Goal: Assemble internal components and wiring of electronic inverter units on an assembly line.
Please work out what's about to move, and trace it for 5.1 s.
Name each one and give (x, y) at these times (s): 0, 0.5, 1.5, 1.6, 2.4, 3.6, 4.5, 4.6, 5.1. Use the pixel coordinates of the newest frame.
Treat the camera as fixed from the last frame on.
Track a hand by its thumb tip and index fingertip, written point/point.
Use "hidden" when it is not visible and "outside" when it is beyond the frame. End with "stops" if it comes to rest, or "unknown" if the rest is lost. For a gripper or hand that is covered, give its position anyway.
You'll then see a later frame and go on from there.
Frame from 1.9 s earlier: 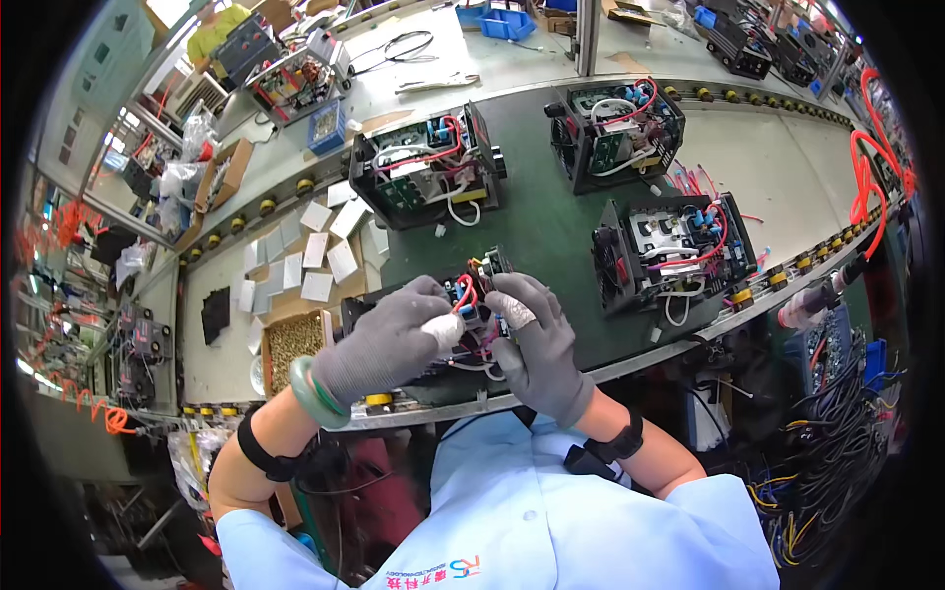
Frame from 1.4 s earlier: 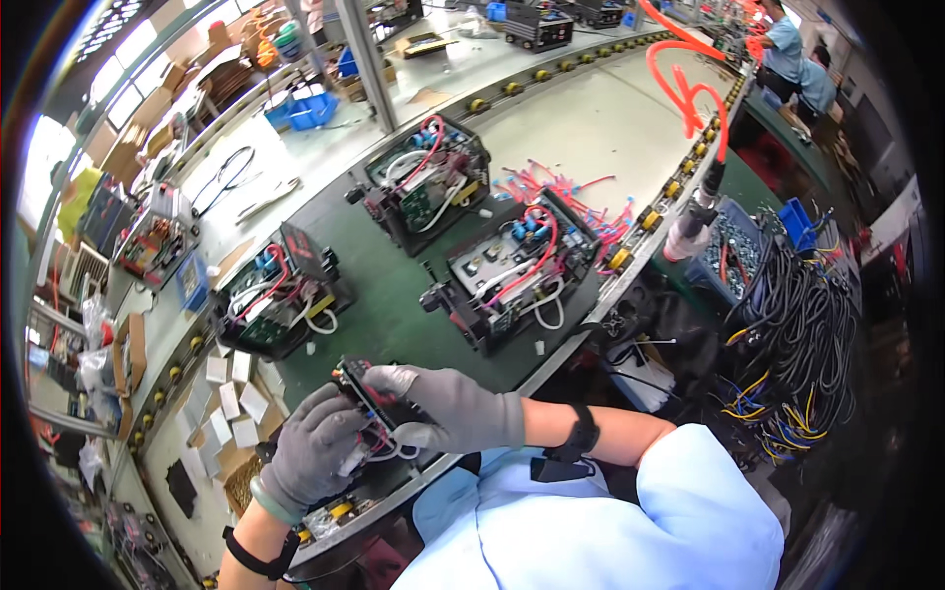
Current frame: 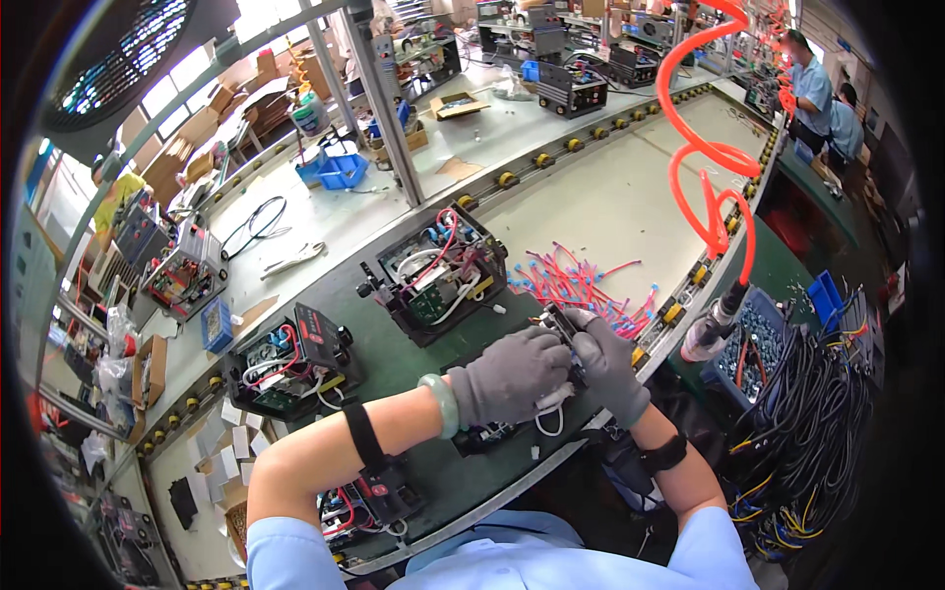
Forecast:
bunch of red wires with blue and purple connectors: hidden hidden (596, 307) (598, 307) (601, 260) (431, 498) (380, 519) stops
left hand: (555, 390)/(558, 379) (469, 235)/(451, 234) (453, 266)/(447, 238) (450, 266)/(444, 234) (308, 545)/(319, 518) outside/(410, 588) (348, 531)/(347, 522) (336, 528)/(338, 518) (345, 484)/(338, 456)
right hand: (577, 334)/(566, 313) (557, 254)/(549, 252) (585, 290)/(597, 283) (584, 299)/(601, 290) (595, 254)/(589, 257) (414, 528)/(392, 506) (355, 522)/(360, 531) (359, 518)/(365, 528) (360, 516)/(372, 529)

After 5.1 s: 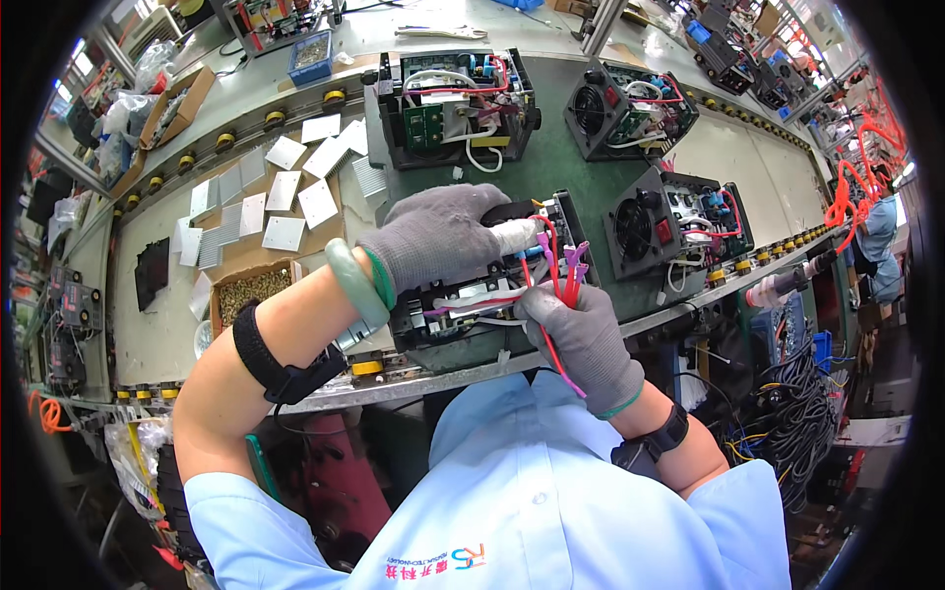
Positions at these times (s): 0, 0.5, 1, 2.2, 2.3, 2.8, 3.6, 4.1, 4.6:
bunch of red wires with blue and purple connectors: (565, 298) (557, 301) (572, 328) (487, 367) (481, 349) (472, 343) (492, 324) (689, 223) (701, 325)
left hand: (526, 242)/(500, 214) (520, 249)/(492, 209) (535, 262)/(487, 231) (441, 345)/(436, 325) (401, 297)/(396, 263) (394, 240)/(398, 220) (371, 236)/(367, 218) (650, 250)/(623, 260) (695, 323)/(684, 296)
right hand: (526, 291)/(522, 316) (520, 295)/(525, 328) (542, 332)/(523, 326) (466, 342)/(474, 333) (469, 330)/(480, 325) (470, 323)/(469, 312) (468, 336)/(469, 310) (742, 189)/(669, 160) (687, 329)/(680, 307)

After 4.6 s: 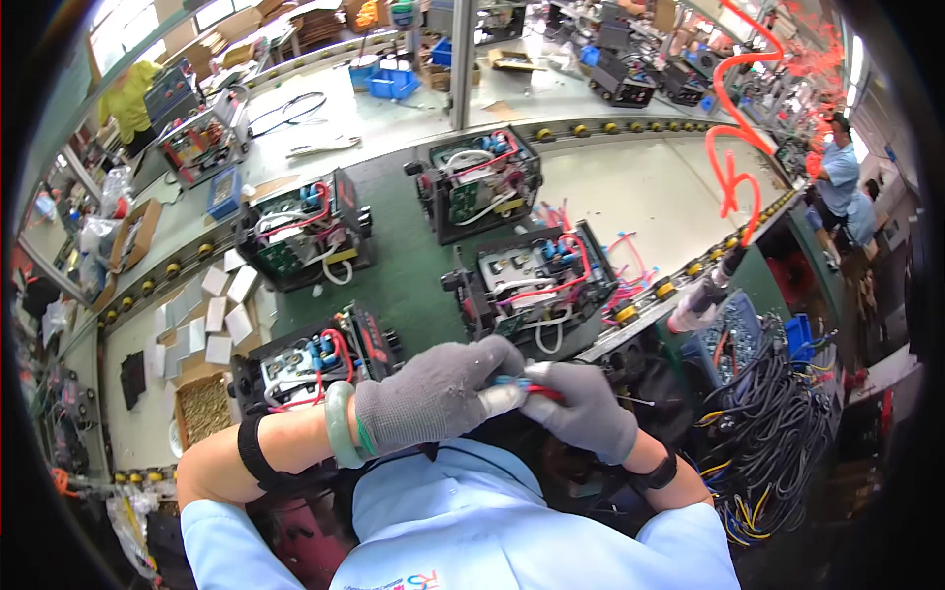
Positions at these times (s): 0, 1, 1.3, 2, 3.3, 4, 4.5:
bunch of red wires with blue and purple connectors: (540, 392) (450, 399) (485, 387) (626, 372) (603, 300) stops
left hand: (516, 394)/(508, 367) (327, 407)/(337, 373) (468, 405)/(471, 373) (578, 271)/(577, 265) (589, 246)/(562, 240) (582, 255)/(555, 246) (574, 259)/(550, 234)
right hand: (528, 398)/(520, 376) (442, 399)/(433, 395) (477, 397)/(466, 389) (606, 360)/(604, 371) (585, 285)/(589, 293) (579, 286)/(582, 295) (581, 289)/(577, 295)

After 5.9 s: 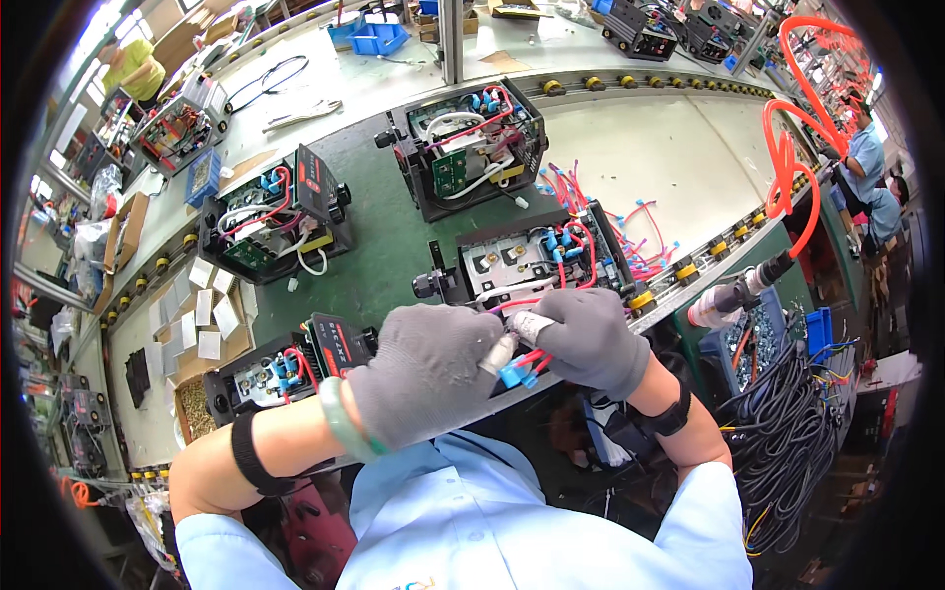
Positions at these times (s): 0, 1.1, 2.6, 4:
bunch of red wires with blue and purple connectors: (549, 354) (542, 342) (566, 308) (335, 218)
open black inverter unit: (276, 218) (276, 218) (276, 218) (301, 220)
left hand: (504, 349)/(481, 355) (476, 366)/(423, 331) (562, 256)/(541, 221) (228, 196)/(234, 187)
right hand: (528, 333)/(519, 324) (535, 330)/(521, 319) (553, 303)/(562, 287) (325, 229)/(335, 225)

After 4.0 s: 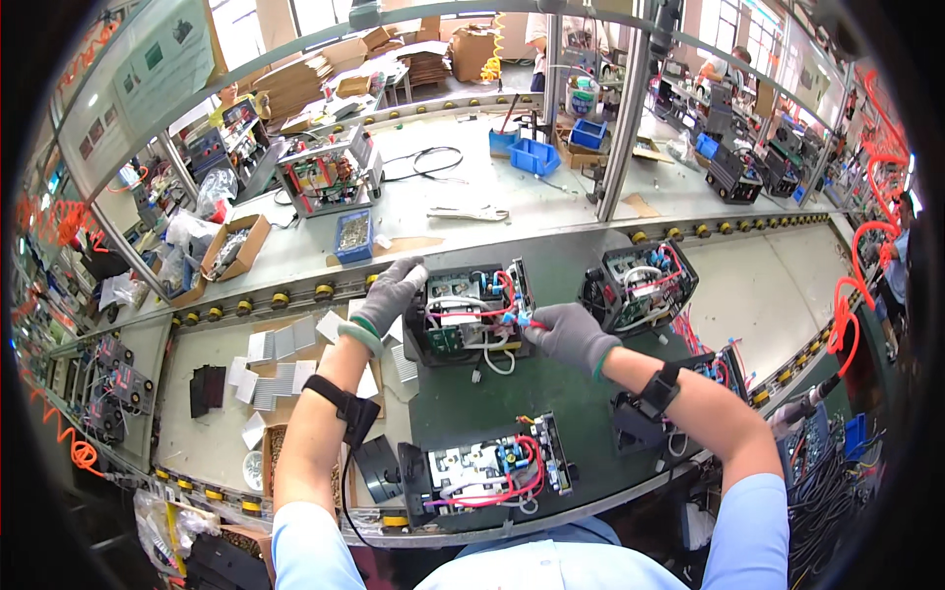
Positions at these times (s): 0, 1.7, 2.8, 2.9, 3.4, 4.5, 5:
bunch of red wires with blue and purple connectors: (534, 324) (528, 332) (536, 363) (516, 365) (482, 346) (476, 350) (524, 305)
open black inverter unit: (468, 311) (501, 330) (496, 323) (492, 320) (482, 313) stops
left hand: (423, 270)/(421, 262) (511, 293)/(488, 289) (444, 371)/(415, 343) (477, 381)/(429, 355) (445, 367)/(407, 313) (453, 368)/(421, 314) (512, 298)/(505, 329)
right hand: (527, 332)/(530, 330) (526, 332)/(530, 326) (531, 370)/(505, 368) (509, 368)/(508, 368) (471, 343)/(470, 339) (466, 344)/(466, 339) (537, 308)/(519, 296)

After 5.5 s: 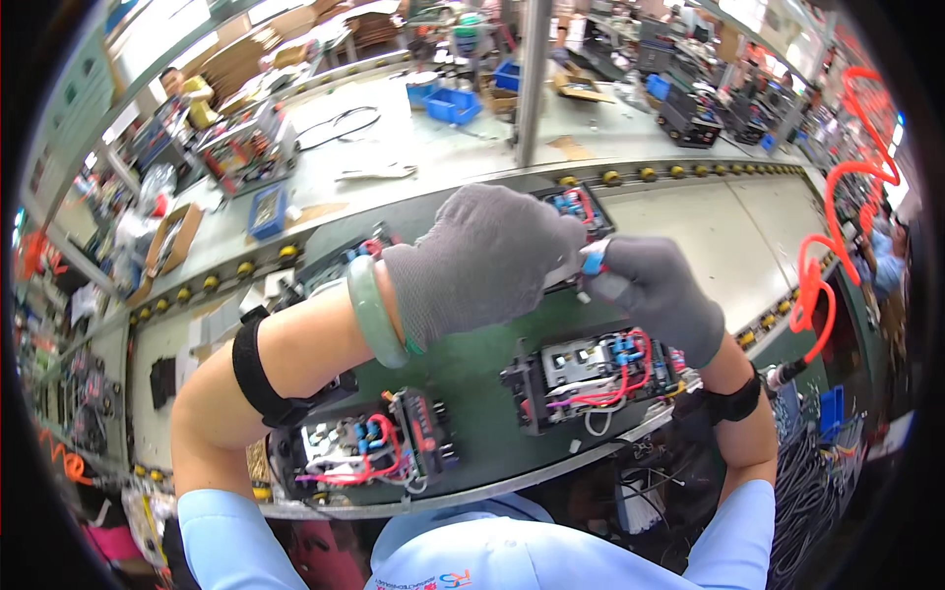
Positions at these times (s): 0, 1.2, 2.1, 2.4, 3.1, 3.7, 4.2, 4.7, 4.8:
bunch of red wires with blue and purple connectors: (602, 268) (588, 224) (581, 224) (585, 229) (592, 243) (567, 268) (554, 252) (545, 261) (546, 260)
left hand: (566, 260)/(558, 250) (574, 197)/(562, 192) (556, 216)/(549, 189) (575, 216)/(560, 196) (562, 201)/(557, 193) (553, 299)/(534, 289) (489, 190)/(471, 170) (484, 211)/(482, 217) (485, 211)/(483, 217)
right hand: (588, 280)/(586, 273) (576, 224)/(581, 235) (572, 226)/(575, 235) (573, 233)/(580, 245) (582, 252)/(571, 232) (557, 273)/(549, 259) (545, 247)/(548, 246) (535, 249)/(537, 247) (536, 251)/(536, 248)

